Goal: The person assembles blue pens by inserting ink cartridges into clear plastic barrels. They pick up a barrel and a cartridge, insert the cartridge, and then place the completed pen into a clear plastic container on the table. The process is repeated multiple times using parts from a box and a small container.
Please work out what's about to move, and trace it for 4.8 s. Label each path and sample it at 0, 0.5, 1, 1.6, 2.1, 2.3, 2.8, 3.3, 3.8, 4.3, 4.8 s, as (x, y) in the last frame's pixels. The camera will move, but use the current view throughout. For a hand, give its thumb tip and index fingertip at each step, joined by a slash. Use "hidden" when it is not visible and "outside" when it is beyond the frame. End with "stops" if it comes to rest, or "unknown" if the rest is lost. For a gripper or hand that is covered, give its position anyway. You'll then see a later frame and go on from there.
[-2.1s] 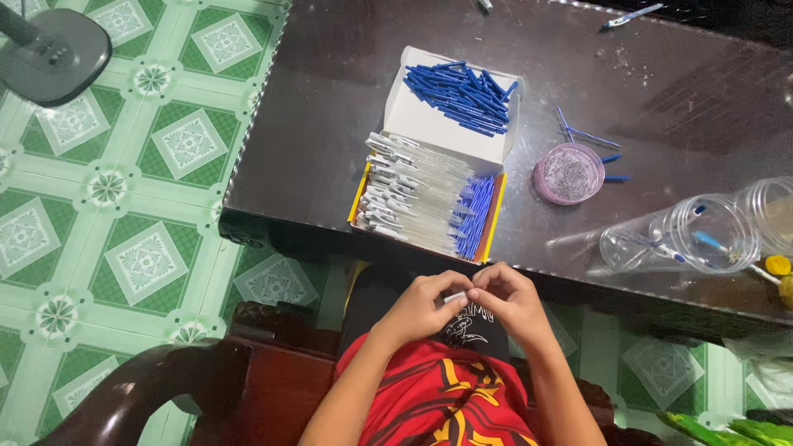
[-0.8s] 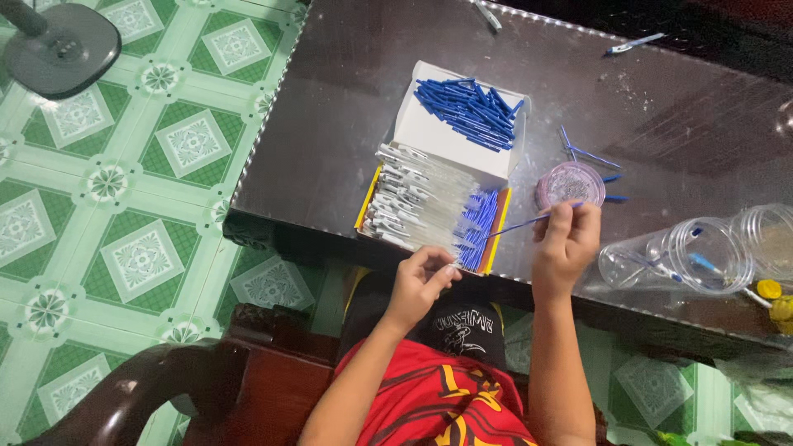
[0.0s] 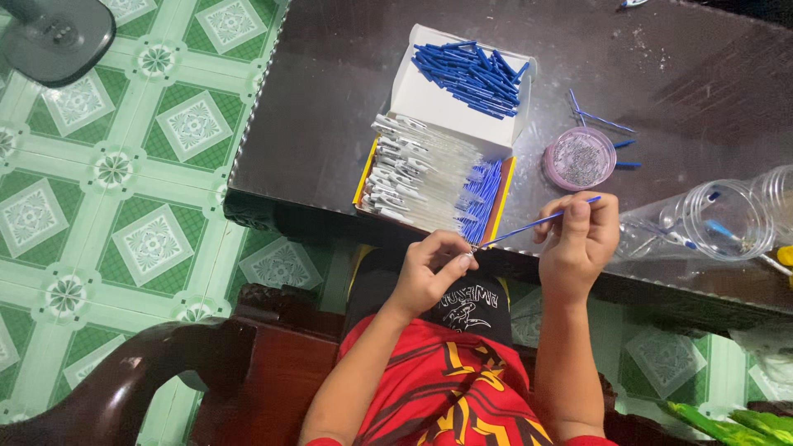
clear pen barrel with white clip: (468, 251) (465, 253) (445, 244) (433, 232) (456, 235) (471, 241) (473, 250) (476, 250) (474, 257) (493, 258) (493, 288)
thin blue ink cartridge: (535, 223) (492, 229) (457, 233) (447, 215) (465, 225) (477, 232) (488, 237) hidden hidden hidden (486, 291)
dark blue pen plunger tube: hidden hidden hidden (486, 120) (535, 194) (553, 191) (539, 201) (499, 222) (486, 242) (535, 219) (545, 257)
left hand: (470, 258)/(470, 251) (469, 256)/(471, 245) (452, 243)/(455, 238) (437, 231)/(440, 228) (457, 236)/(461, 229) (470, 244)/(474, 237) (476, 253)/(480, 244) (482, 251)/(486, 233) (476, 256)/(467, 229) (484, 271)/(496, 250) (477, 301)/(500, 280)
right hand: (586, 202)/(569, 205) (476, 234)/(477, 243) (501, 138)/(504, 135) (494, 127)/(494, 125) (538, 225)/(541, 190) (581, 193)/(555, 183) (563, 193)/(538, 187) (510, 211)/(499, 193) (498, 236)/(496, 229) (547, 211)/(552, 200) (559, 256)/(567, 243)

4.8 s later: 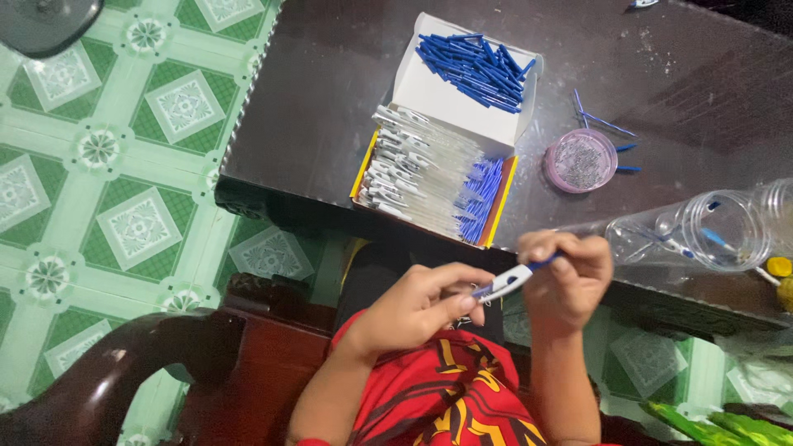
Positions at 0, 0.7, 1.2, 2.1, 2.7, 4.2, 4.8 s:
clear pen barrel with white clip: (488, 291) (491, 314) (481, 310) (488, 324) (483, 326) (484, 303) (486, 312)
thin blue ink cartridge: (481, 294) (487, 314) (481, 308) (488, 322) (483, 325) (479, 303) (480, 312)
dark blue pen plunger tube: (541, 261) (547, 290) (549, 282) (564, 302) (562, 305) (573, 296) (575, 304)
left hand: (472, 303)/(496, 283) (474, 318)/(501, 304) (469, 317)/(492, 299) (476, 334)/(500, 314) (472, 338)/(498, 315) (452, 310)/(472, 300) (454, 315)/(472, 309)
right hand: (556, 261)/(565, 249) (560, 295)/(565, 284) (576, 279)/(572, 270) (602, 298)/(590, 289) (596, 304)/(594, 307) (598, 297)/(584, 311) (584, 311)/(568, 315)

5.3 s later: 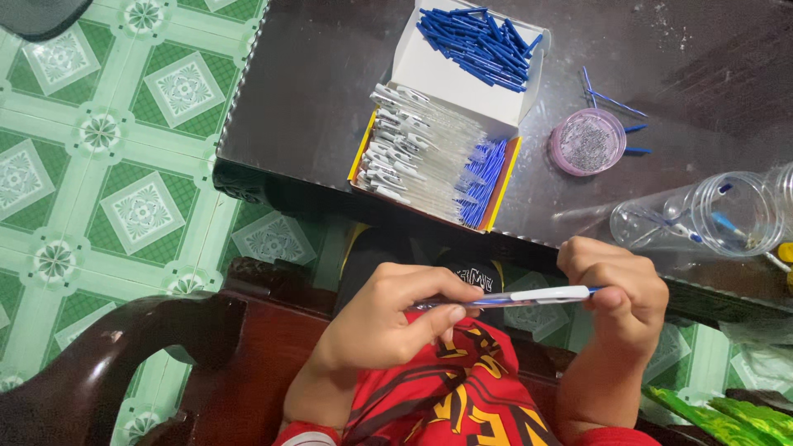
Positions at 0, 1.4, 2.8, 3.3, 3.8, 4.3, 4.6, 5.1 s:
clear pen barrel with white clip: (498, 300) (524, 320) (509, 322) (495, 308) (484, 299) (485, 300) (491, 306) (505, 323)
thin blue ink cartridge: (493, 301) (524, 319) (498, 321) (486, 309) (479, 298) (481, 300) (486, 307) (500, 324)
dark blue pen plunger tube: (595, 290) hidden (618, 330) (616, 301) (606, 297) (610, 303) (609, 307) (617, 320)
left hand: (464, 309)/(478, 302) (483, 347)/(493, 330) (463, 322)/(476, 314) (453, 321)/(459, 308) (451, 304)/(463, 293) (452, 303)/(463, 294) (459, 304)/(472, 303) (473, 327)/(486, 320)
right hand: (608, 295)/(594, 309) (628, 292)/(616, 344) (619, 340)/(595, 332) (659, 323)/(589, 269) (611, 299)/(614, 290) (651, 316)/(598, 294) (634, 313)/(600, 297) (638, 334)/(600, 319)

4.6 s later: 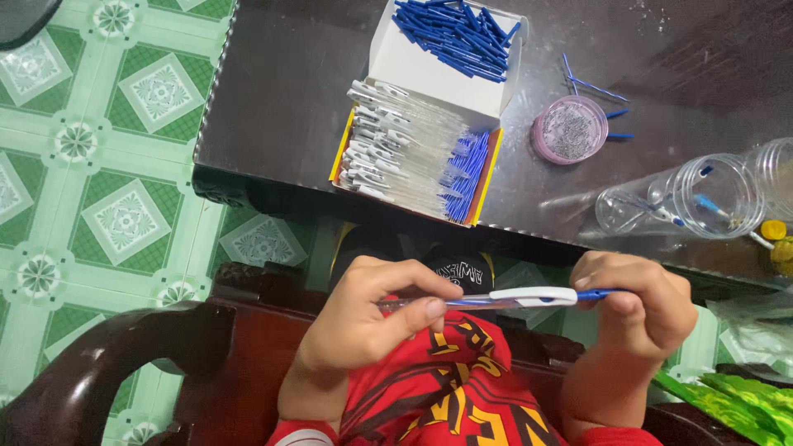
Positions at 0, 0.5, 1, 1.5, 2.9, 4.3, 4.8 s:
clear pen barrel with white clip: (477, 301) (490, 318) (500, 324) (510, 335) (522, 314) (496, 272) (492, 280)
thin blue ink cartridge: (472, 302) (486, 320) (491, 326) (499, 337) (510, 316) hidden hidden
dark blue pen plunger tube: (596, 295) (604, 309) (606, 315) (617, 334) (632, 286) (536, 263) (514, 268)
left hand: (444, 301)/(457, 299) (458, 324)/(471, 316) (459, 335)/(470, 331) (466, 344)/(474, 339) (474, 337)/(492, 311) (505, 281)/(523, 244) (496, 270)/(505, 294)
right hand: (620, 300)/(587, 285) (624, 322)/(588, 307) (618, 329)/(581, 311) (618, 360)/(588, 331) (655, 287)/(668, 291) (536, 255)/(524, 264) (530, 255)/(513, 262)

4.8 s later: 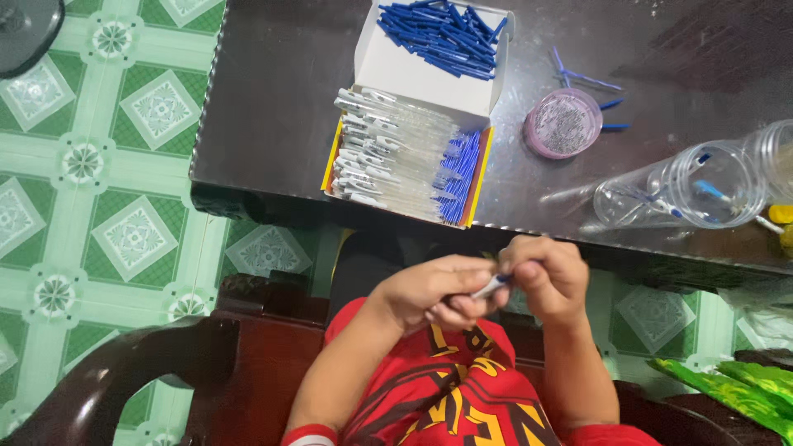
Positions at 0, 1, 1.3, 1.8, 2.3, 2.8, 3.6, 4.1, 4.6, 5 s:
clear pen barrel with white clip: (486, 289) hidden hidden hidden (483, 252) (496, 246) (509, 229) (524, 260) (505, 278) (425, 222)
thin blue ink cartridge: hidden hidden hidden hidden hidden hidden (509, 229) (524, 260) (505, 278) hidden
dark blue pen plunger tube: (507, 276) (526, 213) (526, 207) (539, 218) (534, 228) (563, 226) (609, 223) (642, 261) (622, 288) (547, 274)
left hand: (489, 279)/(499, 303) (487, 231)/(503, 218) (484, 227)/(500, 215) (492, 238)/(508, 224) (470, 262)/(504, 230) (477, 254)/(514, 226) (443, 248)/(445, 228) (445, 268)/(448, 250) (429, 278)/(431, 265) (376, 173)/(394, 164)
right hand: (522, 263)/(506, 270) (555, 177)/(546, 200) (551, 188)/(543, 192) (555, 212)/(564, 189) (535, 221)/(557, 214) (528, 225)/(536, 240) (636, 214)/(627, 232) (682, 258)/(668, 274) (654, 290)/(644, 287) (455, 262)/(437, 252)

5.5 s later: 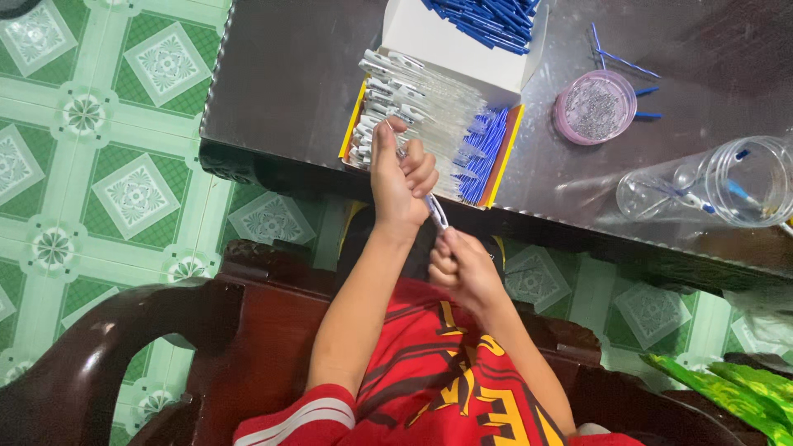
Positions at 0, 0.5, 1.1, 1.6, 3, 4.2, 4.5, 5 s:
clear pen barrel with white clip: (423, 186) (423, 190) (409, 180) (482, 165) (527, 112) (553, 41) (551, 80) (543, 162)
thin blue ink cartridge: hidden hidden (417, 188) (488, 177) (594, 179) (591, 211) (600, 215) (621, 231)
dark blue pen plunger tube: (501, 245) (449, 232) (455, 228) (514, 209) (626, 205) (616, 242) (631, 241) (674, 270)
left hand: (381, 124)/(401, 128) (371, 128)/(393, 129) (350, 129)/(370, 126) (442, 96)/(464, 96) (564, 92)/(576, 132) (579, 28)/(577, 62) (575, 56)/(586, 87) (580, 158)/(581, 178)
right hand: (448, 229)/(444, 251) (450, 234)/(444, 231) (452, 237)/(446, 214) (500, 203)/(488, 202) (627, 192)/(598, 202) (613, 235)/(593, 242) (628, 227)/(615, 238) (674, 254)/(647, 269)

